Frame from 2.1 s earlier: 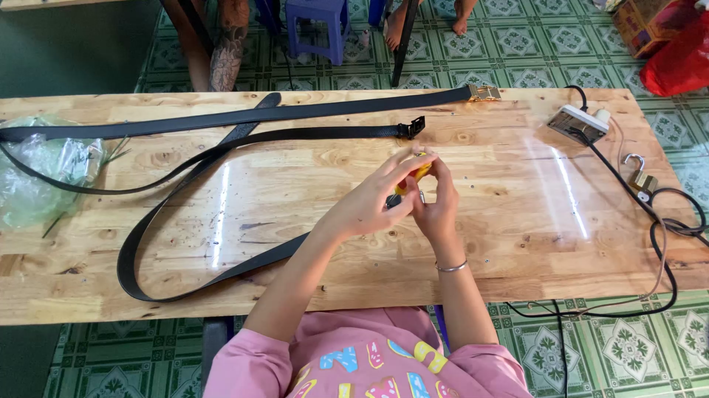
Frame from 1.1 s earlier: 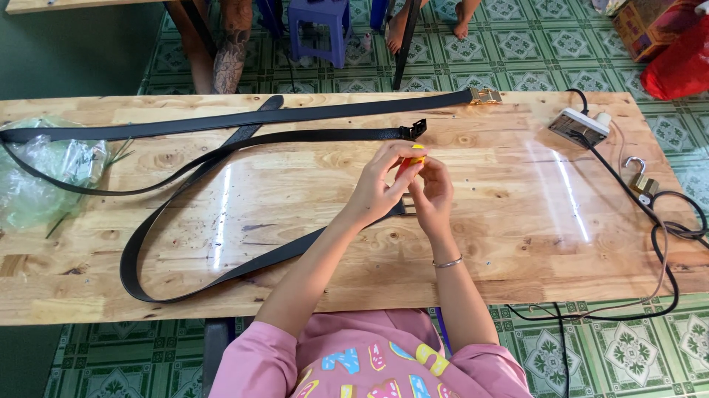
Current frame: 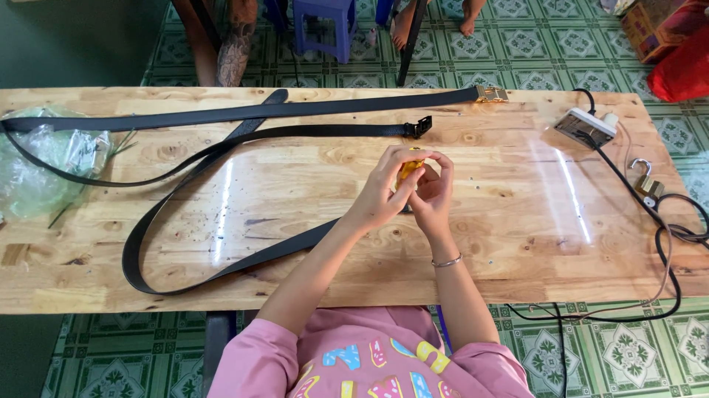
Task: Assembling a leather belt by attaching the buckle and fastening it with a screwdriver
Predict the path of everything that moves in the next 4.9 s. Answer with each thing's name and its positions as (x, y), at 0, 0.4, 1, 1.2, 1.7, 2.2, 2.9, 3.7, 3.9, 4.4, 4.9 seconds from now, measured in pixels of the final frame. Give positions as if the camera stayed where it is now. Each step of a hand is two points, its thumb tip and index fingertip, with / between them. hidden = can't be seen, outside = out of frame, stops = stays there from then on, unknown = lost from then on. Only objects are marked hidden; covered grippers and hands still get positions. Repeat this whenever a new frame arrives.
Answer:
left hand: (421, 172)/(428, 153) (424, 173)/(430, 154) (415, 165)/(422, 147) (432, 176)/(430, 147) (431, 176)/(438, 150) (424, 166)/(434, 141) (431, 170)/(436, 151) (427, 159)/(441, 146) (437, 164)/(442, 152) (423, 160)/(436, 144) (433, 174)/(443, 150)
right hand: (401, 181)/(431, 154) (402, 181)/(413, 164) (391, 184)/(421, 165) (397, 182)/(416, 167) (400, 178)/(419, 169) (399, 180)/(416, 166) (395, 183)/(414, 168) (404, 179)/(417, 167) (399, 177)/(415, 166) (405, 177)/(414, 168) (409, 175)/(422, 170)

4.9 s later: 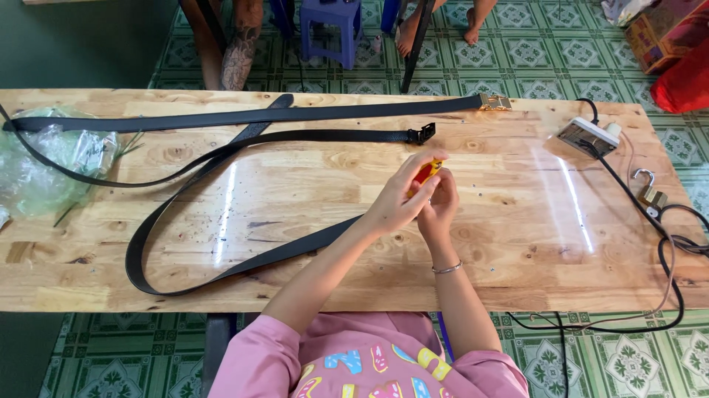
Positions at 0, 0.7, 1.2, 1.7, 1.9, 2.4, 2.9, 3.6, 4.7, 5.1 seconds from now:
left hand: (437, 180)/(446, 157) (428, 178)/(440, 159) (426, 187)/(434, 163) (420, 182)/(438, 158) (435, 187)/(435, 167) (432, 190)/(446, 173) (430, 191)/(443, 173) (434, 173)/(436, 156) (434, 190)/(445, 167) (432, 179)/(435, 158)
right hand: (412, 181)/(425, 177) (410, 185)/(415, 173) (404, 191)/(413, 181) (404, 186)/(440, 173) (411, 184)/(440, 177) (421, 194)/(428, 170) (429, 188)/(435, 163) (402, 199)/(430, 167) (410, 187)/(423, 175) (408, 186)/(433, 165)

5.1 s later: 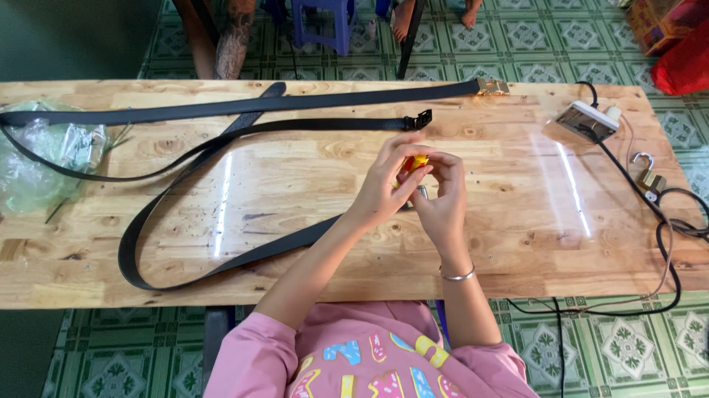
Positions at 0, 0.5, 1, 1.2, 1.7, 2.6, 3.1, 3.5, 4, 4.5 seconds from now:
left hand: (429, 169)/(432, 148) (430, 177)/(435, 156) (425, 172)/(415, 152) (432, 185)/(432, 146) (422, 176)/(431, 146) (417, 167)/(438, 150) (414, 172)/(439, 149) (432, 179)/(437, 155) (432, 182)/(434, 151) (421, 170)/(431, 149)
right hand: (405, 176)/(430, 154) (399, 177)/(416, 161) (396, 182)/(426, 161) (395, 179)/(413, 164) (399, 176)/(413, 163) (400, 180)/(416, 166) (401, 181)/(412, 163) (400, 178)/(418, 167) (399, 181)/(421, 169) (401, 180)/(410, 165)

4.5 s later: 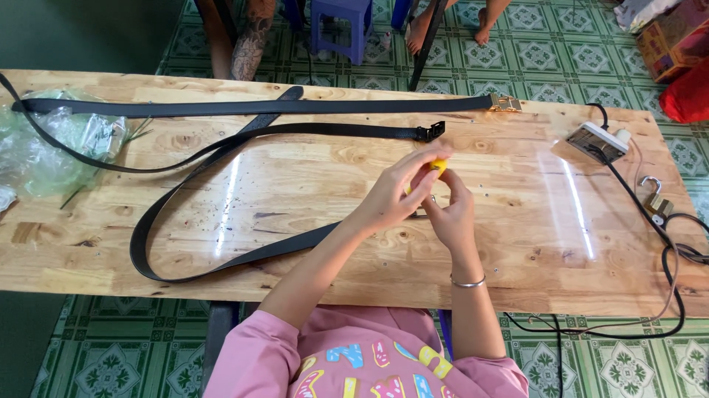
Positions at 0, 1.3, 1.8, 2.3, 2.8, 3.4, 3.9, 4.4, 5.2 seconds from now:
left hand: (438, 176)/(450, 156) (432, 174)/(447, 162) (438, 179)/(443, 161) (439, 181)/(444, 171) (441, 170)/(444, 161) (448, 173)/(451, 166) (436, 173)/(436, 153) (429, 168)/(441, 150) (423, 175)/(438, 148)
right hand: (415, 186)/(425, 172) (423, 192)/(426, 164) (419, 194)/(429, 162) (419, 191)/(427, 166) (414, 186)/(428, 157) (415, 186)/(426, 168) (415, 187)/(433, 158) (418, 182)/(422, 163) (419, 185)/(427, 164)

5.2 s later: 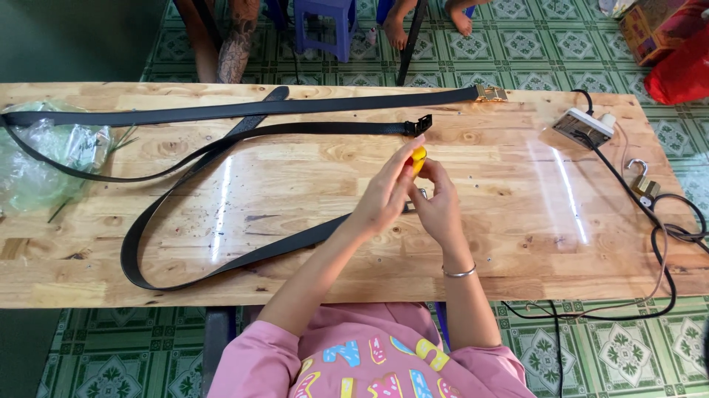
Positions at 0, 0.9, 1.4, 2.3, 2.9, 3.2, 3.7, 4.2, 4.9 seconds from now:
yellow and red screwdriver: (417, 161) (400, 161) (417, 164) (415, 158) (418, 165) (423, 163) (415, 158) (419, 169) (417, 176)
left hand: (410, 170)/(423, 142) (417, 132)/(431, 167) (432, 125)/(438, 159) (458, 141)/(435, 142) (454, 149)/(439, 157) (464, 154)/(442, 152) (452, 149)/(438, 139) (430, 165)/(438, 143) (423, 183)/(438, 150)
right hand: (408, 180)/(414, 159) (401, 190)/(398, 171) (399, 187)/(410, 171) (399, 190)/(411, 160) (404, 182)/(405, 161) (402, 187)/(406, 163) (398, 195)/(411, 171) (404, 192)/(410, 174) (401, 206)/(406, 190)

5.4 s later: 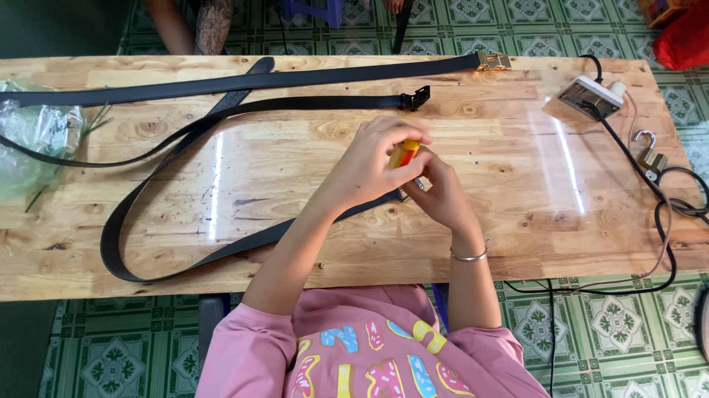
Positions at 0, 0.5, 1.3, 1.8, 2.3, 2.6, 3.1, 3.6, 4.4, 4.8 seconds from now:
yellow and red screwdriver: (404, 154) (409, 150) (410, 152) (408, 146) (413, 150) (408, 158) (412, 148) (411, 145) (421, 154) (444, 146)
left hand: (427, 160)/(430, 144) (427, 157)/(431, 139) (434, 161)/(417, 97) (409, 153)/(424, 113) (421, 164)/(433, 119) (427, 171)/(427, 124) (417, 159)/(424, 125) (419, 156)/(420, 124) (376, 166)/(380, 144) (407, 211)/(389, 183)
right hand: (400, 180)/(406, 166) (398, 171)/(405, 147) (390, 181)/(397, 156) (400, 174)/(404, 140) (396, 188)/(407, 147) (396, 185)/(401, 168) (399, 176)/(409, 142) (396, 179)/(402, 163) (397, 173)/(403, 155) (417, 158)/(429, 147)

